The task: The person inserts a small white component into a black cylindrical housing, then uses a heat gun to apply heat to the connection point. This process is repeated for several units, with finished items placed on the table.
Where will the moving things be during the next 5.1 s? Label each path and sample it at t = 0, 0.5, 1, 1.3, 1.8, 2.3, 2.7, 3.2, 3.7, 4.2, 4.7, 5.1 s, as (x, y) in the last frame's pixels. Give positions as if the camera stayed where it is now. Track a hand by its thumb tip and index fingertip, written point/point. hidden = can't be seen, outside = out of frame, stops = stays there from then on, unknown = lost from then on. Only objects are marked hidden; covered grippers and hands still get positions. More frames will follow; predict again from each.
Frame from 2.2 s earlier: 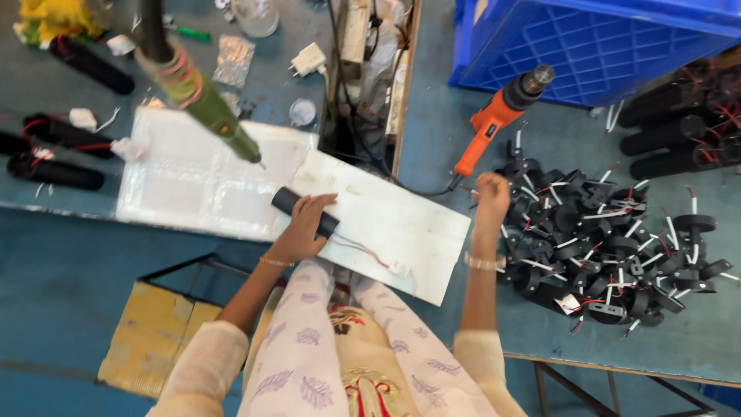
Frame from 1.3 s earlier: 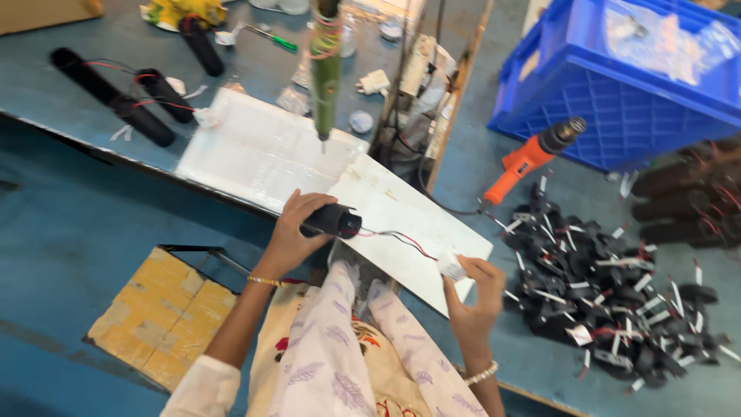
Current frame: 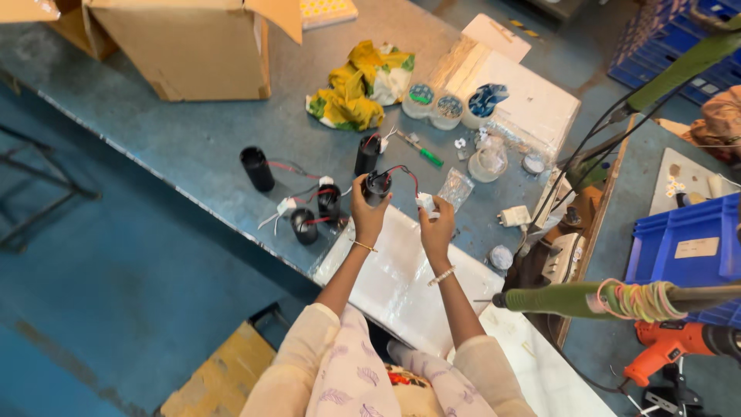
black cylindrical housing with wired white component: (375, 189) (388, 176) stops
left hand: (392, 194)/(370, 176) (402, 182)/(383, 163) (397, 188)/(381, 168) (414, 239)/(408, 217) (471, 361)/(476, 342) outside outside outside outside outside outside outside
right hand: (421, 208)/(433, 197) (423, 206)/(436, 187) (433, 324)/(430, 311) (458, 328)/(454, 319) (536, 400)/(529, 390) outside outside outside outside outside outside outside

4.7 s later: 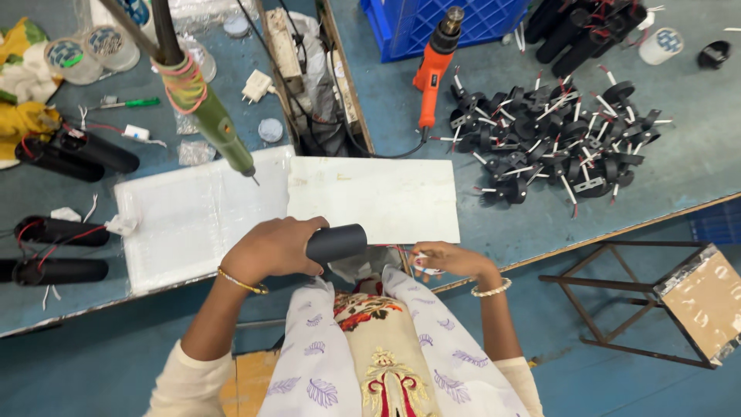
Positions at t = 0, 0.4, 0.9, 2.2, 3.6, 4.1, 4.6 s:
black cylindrical housing with wired white component: (324, 246) (325, 248) (328, 258) (316, 244) (312, 236) (305, 253) (301, 262)
left hand: (318, 279)/(321, 240) (317, 273)/(305, 253) (342, 279)/(327, 237) (338, 264)/(319, 224) (335, 247)/(327, 216) (309, 270)/(320, 239) (299, 280)/(314, 247)
right hand: (416, 261)/(411, 265) (377, 286)/(370, 287) (382, 253)/(359, 242) (371, 253)/(361, 243) (374, 265)/(370, 249) (437, 225)/(422, 220) (427, 213)/(415, 223)

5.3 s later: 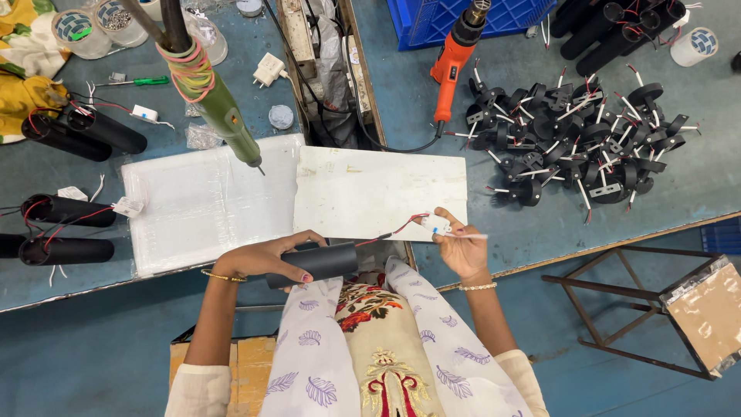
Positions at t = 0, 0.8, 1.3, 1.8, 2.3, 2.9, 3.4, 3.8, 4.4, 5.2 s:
black cylindrical housing with wired white component: (313, 266) (315, 252) (324, 213) (324, 212) (323, 209) (325, 213) stops
left hand: (311, 282)/(326, 251) (313, 265)/(321, 245) (326, 225)/(319, 208) (322, 218)/(320, 202) (340, 223)/(337, 196) (339, 229)/(339, 203) (343, 229)/(339, 203) (344, 230)/(340, 204) (346, 230)/(341, 204) (354, 227)/(341, 206)
right hand: (459, 230)/(437, 211) (432, 215)/(425, 213) (431, 206)/(434, 208) (433, 213)/(431, 211) (439, 214)/(442, 203) (423, 222)/(424, 202) (427, 216)/(425, 208) (438, 212)/(421, 208) (444, 210)/(454, 204) (426, 215)/(425, 212)

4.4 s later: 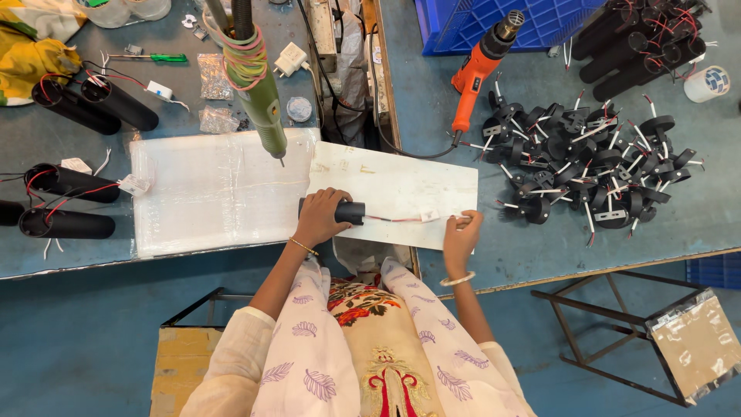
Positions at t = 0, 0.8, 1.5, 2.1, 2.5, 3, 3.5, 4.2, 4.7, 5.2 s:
right hand: (449, 216)/(459, 211) (430, 219)/(429, 216) (411, 223)/(408, 217) (383, 225)/(386, 219) (389, 225)/(391, 221) (393, 223)/(393, 220) (394, 224)/(394, 219) (394, 227)/(395, 222) (400, 221)/(398, 218) (401, 218)/(397, 215)

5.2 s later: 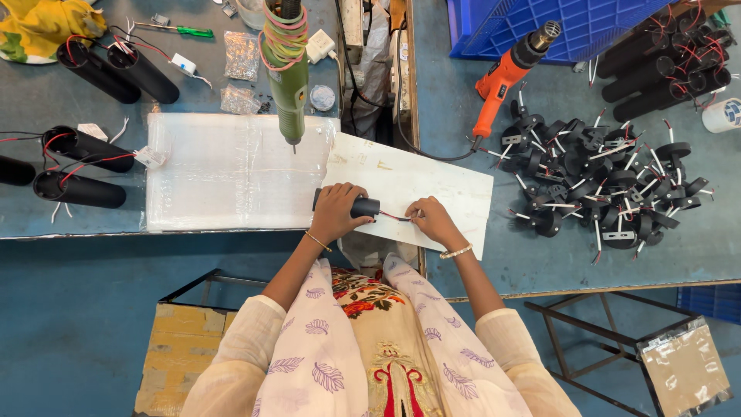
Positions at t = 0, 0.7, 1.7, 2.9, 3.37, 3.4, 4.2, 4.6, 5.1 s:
orange heat gun: (506, 73) (506, 73) (506, 73) (506, 73) (506, 73) (506, 73) (520, 78) (566, 87) (602, 86)
left hand: (372, 223)/(363, 198) (368, 225)/(377, 201) (371, 224)/(379, 202) (370, 221)/(377, 201) (371, 221)/(379, 200) (372, 221)/(379, 199) (379, 225)/(388, 195) (373, 221)/(381, 194) (367, 216)/(376, 193)
right hand: (413, 220)/(409, 217) (417, 213)/(411, 209) (410, 217)/(410, 215) (479, 170)/(476, 166) (503, 96)/(493, 97) (504, 93)/(493, 94) (504, 96)/(493, 93) (522, 115)/(523, 104) (551, 129)/(554, 107)

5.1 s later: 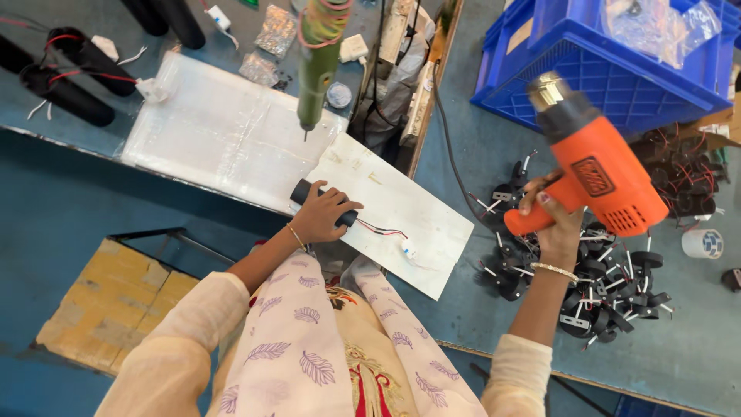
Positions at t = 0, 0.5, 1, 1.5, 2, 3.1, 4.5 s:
orange heat gun: (596, 171) (479, 202) (433, 238) (426, 234) stops
left hand: (343, 226)/(359, 206) (341, 227)/(351, 203) (341, 226)/(350, 201) (340, 226)/(349, 202) (340, 224)/(349, 199) (344, 217)/(351, 189) (343, 214)/(349, 183)
right hand: (540, 197)/(549, 178) (475, 234)/(470, 219) (460, 261)/(459, 249) (453, 258)/(454, 252) (453, 258)/(449, 245) stops

